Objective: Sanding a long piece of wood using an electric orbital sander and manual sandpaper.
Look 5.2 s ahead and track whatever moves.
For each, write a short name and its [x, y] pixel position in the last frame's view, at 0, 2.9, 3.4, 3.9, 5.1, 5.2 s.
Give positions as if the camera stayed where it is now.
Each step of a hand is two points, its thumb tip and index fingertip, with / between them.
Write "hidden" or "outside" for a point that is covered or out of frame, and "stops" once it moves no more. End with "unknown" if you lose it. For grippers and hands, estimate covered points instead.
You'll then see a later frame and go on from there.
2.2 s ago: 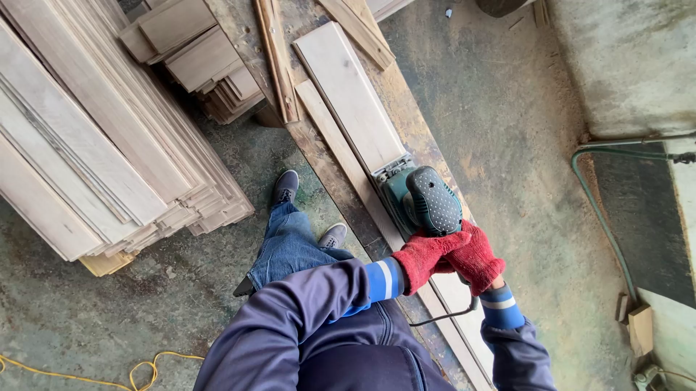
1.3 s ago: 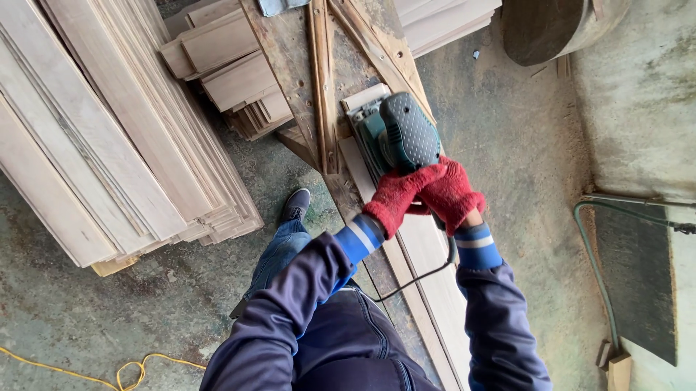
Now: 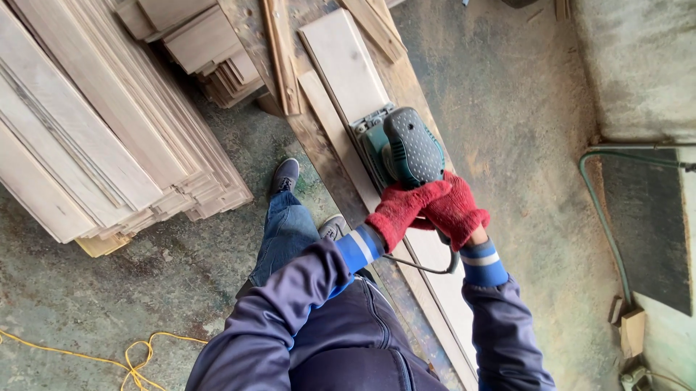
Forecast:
teal electric orbital sander: [402, 150] hidden hidden [398, 336] [410, 205] [406, 205]

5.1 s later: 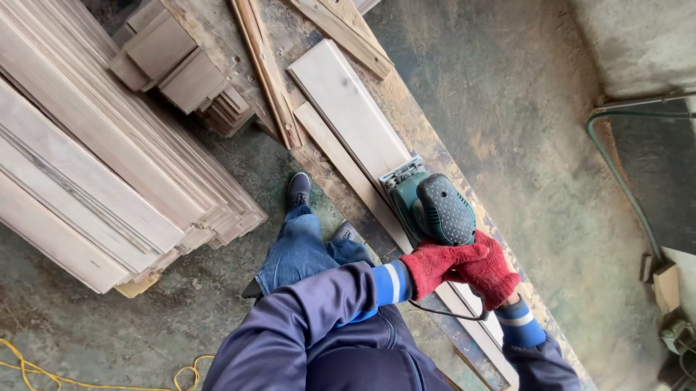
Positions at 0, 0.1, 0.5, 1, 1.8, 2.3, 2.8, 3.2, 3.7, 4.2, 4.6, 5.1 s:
teal electric orbital sander: [433, 209] [430, 209] [421, 195] [381, 137] [330, 52] [405, 155] [470, 245] [481, 265] [420, 194] [337, 83] [310, 31] [367, 115]
left hand: [483, 252]/[474, 242] [480, 250]/[471, 240] [473, 231]/[463, 221] [430, 168]/[423, 161] [376, 71]/[376, 89] [452, 182]/[444, 186] [518, 289]/[500, 288] [521, 314]/[513, 316] [469, 225]/[453, 237] [379, 104]/[373, 123] [353, 61]/[348, 83] [414, 150]/[398, 156]
right hand: [455, 255]/[458, 247] [452, 254]/[455, 245] [445, 241]/[448, 228] [414, 163]/[414, 162] [362, 83]/[368, 91] [430, 184]/[434, 189] [485, 289]/[489, 278] [494, 307]/[495, 302] [439, 236]/[447, 231] [370, 118]/[372, 127] [337, 71]/[342, 82] [398, 151]/[393, 159]

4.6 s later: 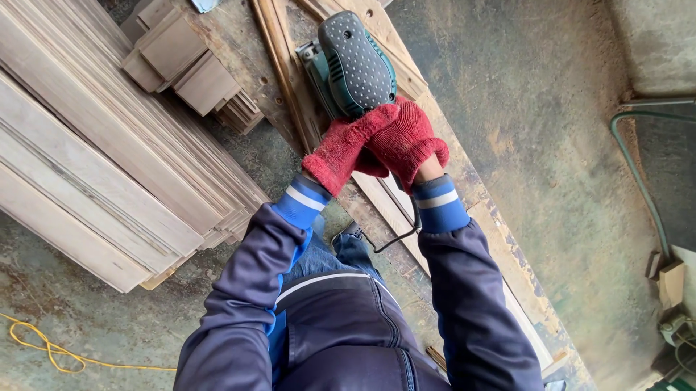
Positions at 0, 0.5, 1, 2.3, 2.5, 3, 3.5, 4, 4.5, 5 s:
teal electric orbital sander: [349, 71] [402, 153] [481, 250] [400, 125] [369, 71] [358, 74] [451, 195] [518, 303] [525, 313] [504, 266]
left hand: [398, 113]/[386, 123] [455, 201]/[433, 195] [521, 302]/[498, 301] [455, 180]/[432, 179] [422, 109]/[405, 125] [436, 103]/[401, 111] [509, 245]/[471, 232] [559, 355]/[532, 342] [568, 370]/[540, 355] [536, 298]/[513, 294]
right hand: [375, 111]/[377, 118] [432, 189]/[424, 193] [489, 283]/[485, 286] [425, 165]/[413, 172] [390, 141]/[385, 148] [386, 143]/[395, 144] [467, 227]/[460, 218] [513, 336]/[520, 332] [518, 346]/[524, 336] [505, 288]/[486, 284]

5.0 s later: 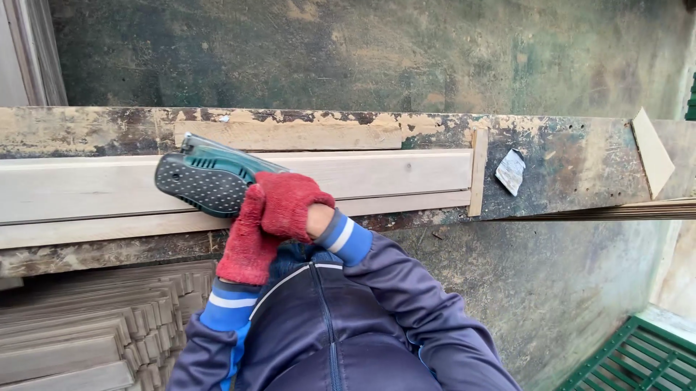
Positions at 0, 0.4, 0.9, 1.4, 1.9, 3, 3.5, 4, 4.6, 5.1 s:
teal electric orbital sander: [215, 180] [271, 179] [424, 176] [482, 166] [398, 171] [447, 161] [487, 164] [409, 186] [484, 165] [456, 177]
left hand: [259, 178]/[279, 183] [325, 170]/[332, 182] [486, 183]/[458, 186] [542, 188]/[523, 194] [456, 176]/[443, 182] [506, 179]/[491, 170] [555, 175]/[532, 183] [471, 190]/[439, 194] [554, 179]/[518, 187] [532, 196]/[516, 192]
right hand: [250, 193]/[263, 197] [316, 182]/[318, 188] [462, 185]/[452, 191] [505, 201]/[510, 193] [434, 196]/[437, 186] [485, 172]/[471, 181] [513, 188]/[512, 187] [454, 199]/[438, 191] [507, 189]/[500, 184] [493, 195]/[488, 188]

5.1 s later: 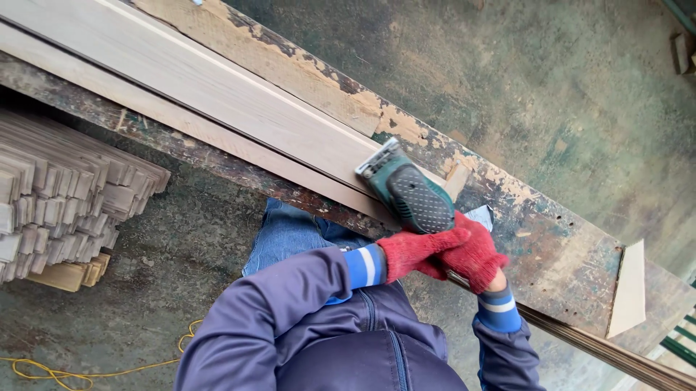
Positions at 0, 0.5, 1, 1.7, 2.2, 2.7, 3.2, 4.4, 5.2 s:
teal electric orbital sander: [410, 193] [307, 157] [396, 190] [426, 184] [315, 122] [309, 137] [442, 198] [579, 269] [571, 270]
small pale blue sandpaper piece: [481, 218] [481, 218] [481, 218] [481, 218] [481, 218] [481, 218] [481, 218] [481, 218] [498, 210]
left hand: [468, 247]/[460, 239] [372, 182]/[375, 189] [458, 232]/[451, 243] [481, 225]/[467, 235] [361, 138]/[367, 160] [331, 162]/[345, 174] [498, 244]/[463, 231] [410, 214]/[402, 208] [208, 64]/[154, 11]
right hand: [437, 232]/[439, 225] [346, 183]/[344, 174] [427, 229]/[427, 223] [451, 228]/[455, 225] [342, 147]/[339, 159] [327, 173]/[329, 181] [459, 235]/[445, 227] [541, 284]/[551, 289] [475, 218]/[490, 209]

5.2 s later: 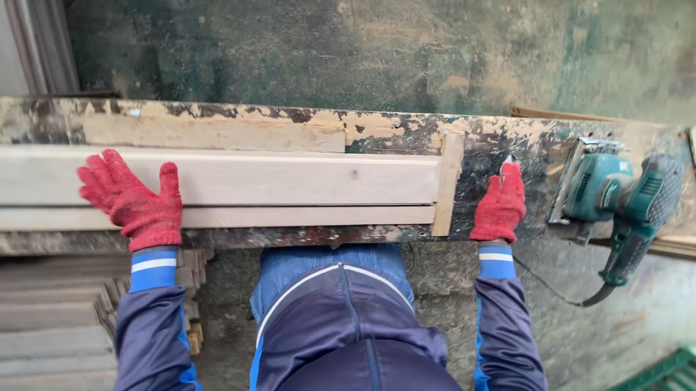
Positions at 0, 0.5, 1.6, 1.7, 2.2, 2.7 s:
small pale blue sandpaper piece: [508, 164] [300, 175] [414, 178] [387, 179] [364, 187] [423, 193]
left hand: [175, 166]/[112, 149] [176, 157]/[132, 120] [171, 157]/[128, 122] stops
right hand: [487, 181]/[499, 165] [297, 195]/[305, 167] [382, 190]/[403, 172] [363, 195]/[382, 176] [358, 201]/[367, 179] [395, 204]/[415, 188]

